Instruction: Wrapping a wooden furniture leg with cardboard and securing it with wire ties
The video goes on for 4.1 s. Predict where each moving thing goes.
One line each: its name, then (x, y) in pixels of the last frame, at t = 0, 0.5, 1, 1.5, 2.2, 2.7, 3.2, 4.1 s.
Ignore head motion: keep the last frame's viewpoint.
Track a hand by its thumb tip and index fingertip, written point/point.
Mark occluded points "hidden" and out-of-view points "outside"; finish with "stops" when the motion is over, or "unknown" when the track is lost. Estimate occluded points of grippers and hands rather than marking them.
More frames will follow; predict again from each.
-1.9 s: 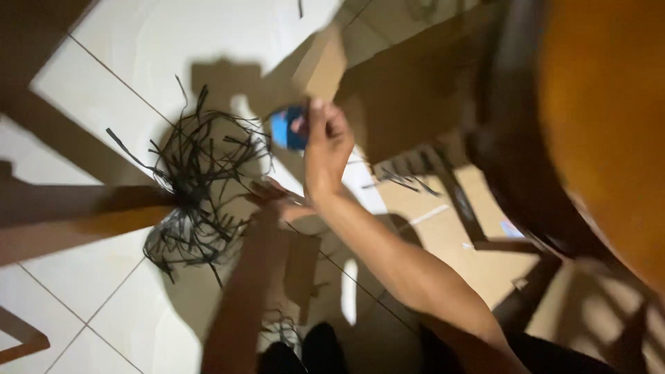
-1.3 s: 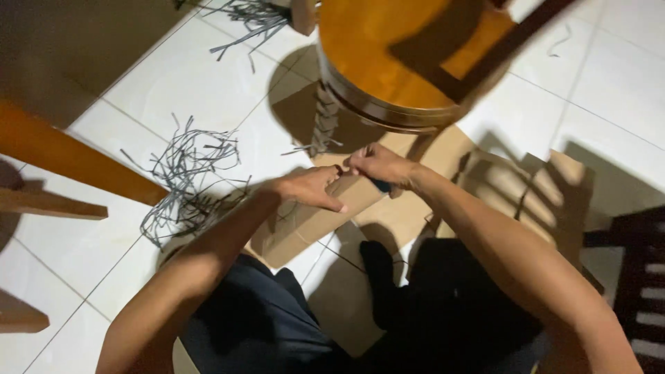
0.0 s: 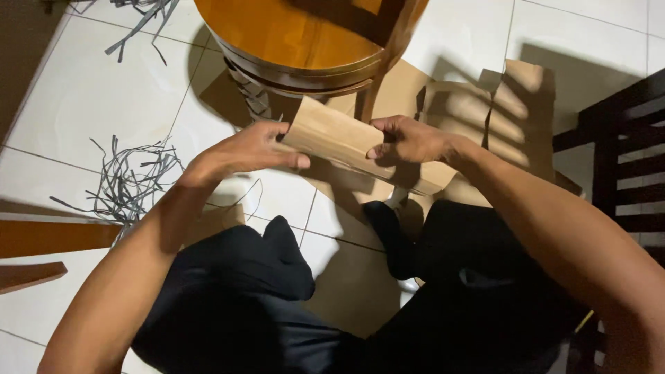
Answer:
small brown cardboard piece with blue print: (359, 148) (350, 146) (368, 155) (370, 138) (352, 130) (359, 126) (358, 126) (366, 139)
left hand: (306, 166)/(298, 150) (307, 147)/(292, 141) (347, 161)/(336, 153) (351, 137)/(346, 129) (318, 121)/(308, 108) (360, 140)/(333, 116) (357, 131)/(351, 121) (372, 139)/(358, 138)
right hand: (367, 159)/(372, 155) (395, 151)/(395, 148) (399, 142)/(402, 140) (392, 125)/(398, 110) (372, 117)/(382, 88) (372, 116)/(381, 90) (368, 120)/(383, 103) (374, 120)/(374, 111)

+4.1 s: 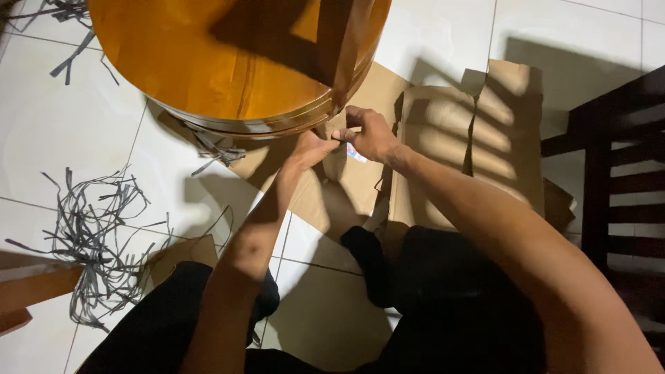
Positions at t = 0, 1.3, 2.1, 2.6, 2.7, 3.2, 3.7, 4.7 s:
small brown cardboard piece with blue print: (334, 151) (332, 134) (324, 143) (321, 137) (315, 130) (315, 133) (313, 132) (313, 146)
left hand: (342, 146)/(329, 142) (348, 152)/(331, 132) (338, 149)/(300, 124) (331, 137)/(300, 126) (333, 132)/(302, 125) (339, 140)/(316, 132) (337, 139)/(303, 116) (333, 155)/(316, 135)
right hand: (336, 135)/(335, 123) (326, 138)/(340, 113) (347, 162)/(348, 161) (336, 136)/(340, 129) (336, 133)/(332, 129) (312, 165)/(330, 134) (312, 145)/(317, 137) (326, 162)/(326, 147)

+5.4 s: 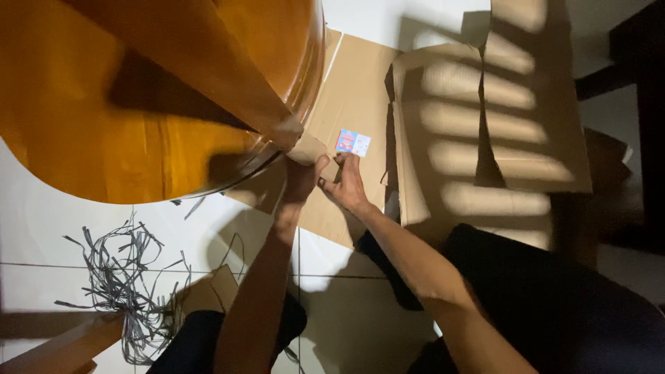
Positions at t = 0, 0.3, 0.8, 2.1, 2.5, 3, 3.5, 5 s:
small brown cardboard piece with blue print: (313, 155) (306, 150) (310, 142) (302, 168) (342, 165) (327, 174) (309, 180) (310, 157)
thin dark wire tie: hidden hidden hidden hidden hidden hidden (181, 306) (275, 152)
left hand: (333, 155)/(314, 144) (333, 152)/(303, 139) (336, 127)/(330, 121) (315, 169)/(289, 146) (209, 281)/(214, 276) (176, 306)/(175, 309) (195, 307)/(195, 298) (284, 152)/(281, 143)
right hand: (320, 180)/(336, 159) (314, 166)/(315, 158) (318, 157)/(331, 129) (340, 122)/(362, 103) (368, 128)/(391, 107) (351, 138)/(379, 117) (336, 142)/(356, 117) (309, 147)/(331, 111)

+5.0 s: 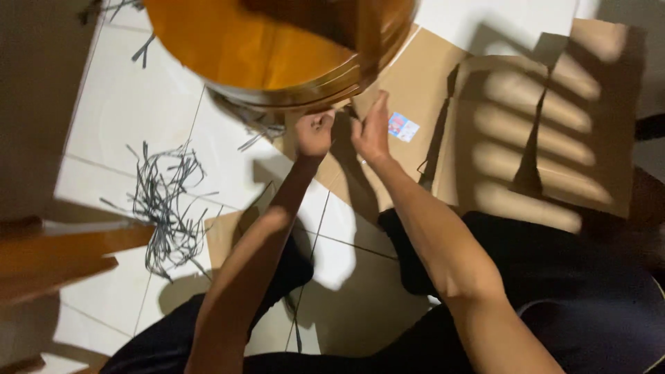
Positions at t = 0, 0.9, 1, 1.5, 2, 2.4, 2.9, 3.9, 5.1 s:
small brown cardboard piece with blue print: (364, 107) (379, 94) (378, 92) (383, 95) (378, 95) (378, 95) (378, 95) (378, 95) (359, 94)
thin dark wire tie: (324, 116) (376, 61) (365, 71) (375, 83) (351, 98) (349, 97) (366, 97) (364, 92) (338, 100)
left hand: (332, 118)/(332, 109) (368, 91)/(346, 110) (368, 94)/(345, 112) (360, 100)/(334, 102) (340, 94)/(331, 107) (339, 106)/(338, 117) (344, 104)/(336, 117) (348, 97)/(340, 99) (331, 101)/(316, 85)
right hand: (355, 119)/(384, 90) (372, 83)/(363, 63) (373, 72)/(364, 55) (393, 79)/(382, 80) (364, 101)/(354, 101) (364, 98)/(356, 99) (377, 100)/(370, 100) (392, 88)/(382, 79) (343, 105)/(365, 81)

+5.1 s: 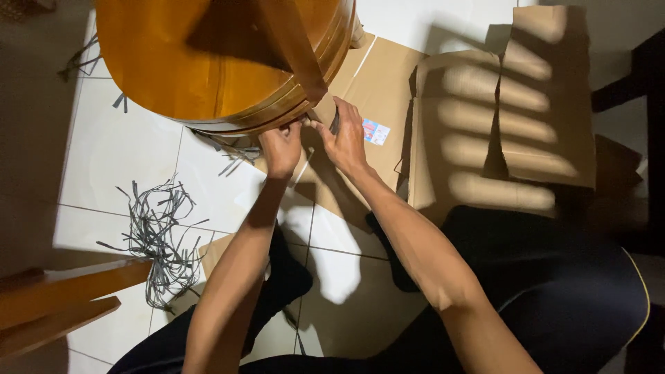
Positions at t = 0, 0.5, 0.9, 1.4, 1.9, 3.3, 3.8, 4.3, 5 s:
small brown cardboard piece with blue print: (326, 114) (326, 112) (329, 117) (323, 139) stops
thin dark wire tie: (310, 122) (311, 119) (316, 121) (320, 122) (326, 127) (308, 133) (315, 125) (313, 130) (314, 138)
left hand: (303, 123)/(287, 110) (310, 114)/(299, 117) (320, 125)/(313, 122) (310, 125)/(304, 119) (298, 127)/(304, 115) (296, 145)/(294, 138) (301, 151)/(303, 144) (305, 152)/(306, 145) (307, 145)/(311, 137)
right hand: (315, 126)/(333, 100) (317, 126)/(334, 98) (318, 125)/(335, 94) (334, 122)/(332, 102) (344, 122)/(341, 116) (315, 137)/(311, 136) (328, 128)/(323, 125) (320, 126)/(317, 124) (314, 136)/(305, 135)

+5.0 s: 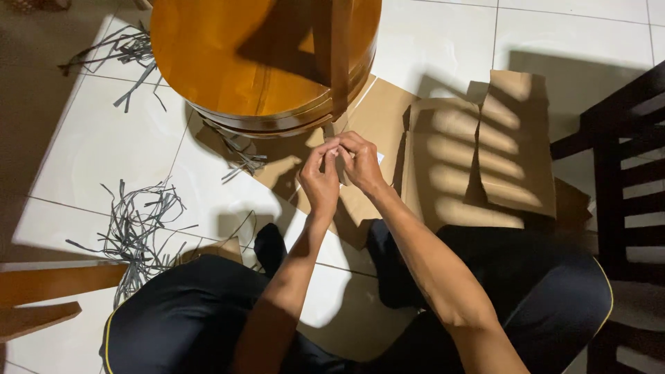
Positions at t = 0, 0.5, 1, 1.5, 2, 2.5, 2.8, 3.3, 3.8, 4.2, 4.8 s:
thin dark wire tie: (337, 148) (338, 144) (336, 134) (338, 139) (337, 138) (339, 137) (343, 133) (348, 129) (347, 132) (337, 138) (328, 139)
left hand: (331, 152)/(338, 145) (331, 150)/(331, 144) (332, 152)/(334, 139) (335, 138)/(334, 150) (319, 142)/(322, 140) (308, 138)/(312, 139) (323, 137)/(329, 147) (335, 138)/(332, 139) (336, 141)/(334, 142) (335, 141)/(333, 142) (337, 151)/(336, 155)
right hand: (335, 147)/(328, 145) (336, 143)/(330, 141) (346, 144)/(341, 143) (342, 148)/(341, 148) (356, 131)/(350, 135) (367, 120)/(358, 127) (368, 121)/(359, 128) (358, 133)/(353, 132) (349, 131)/(350, 132) (344, 134)/(344, 136) (337, 147)/(332, 141)

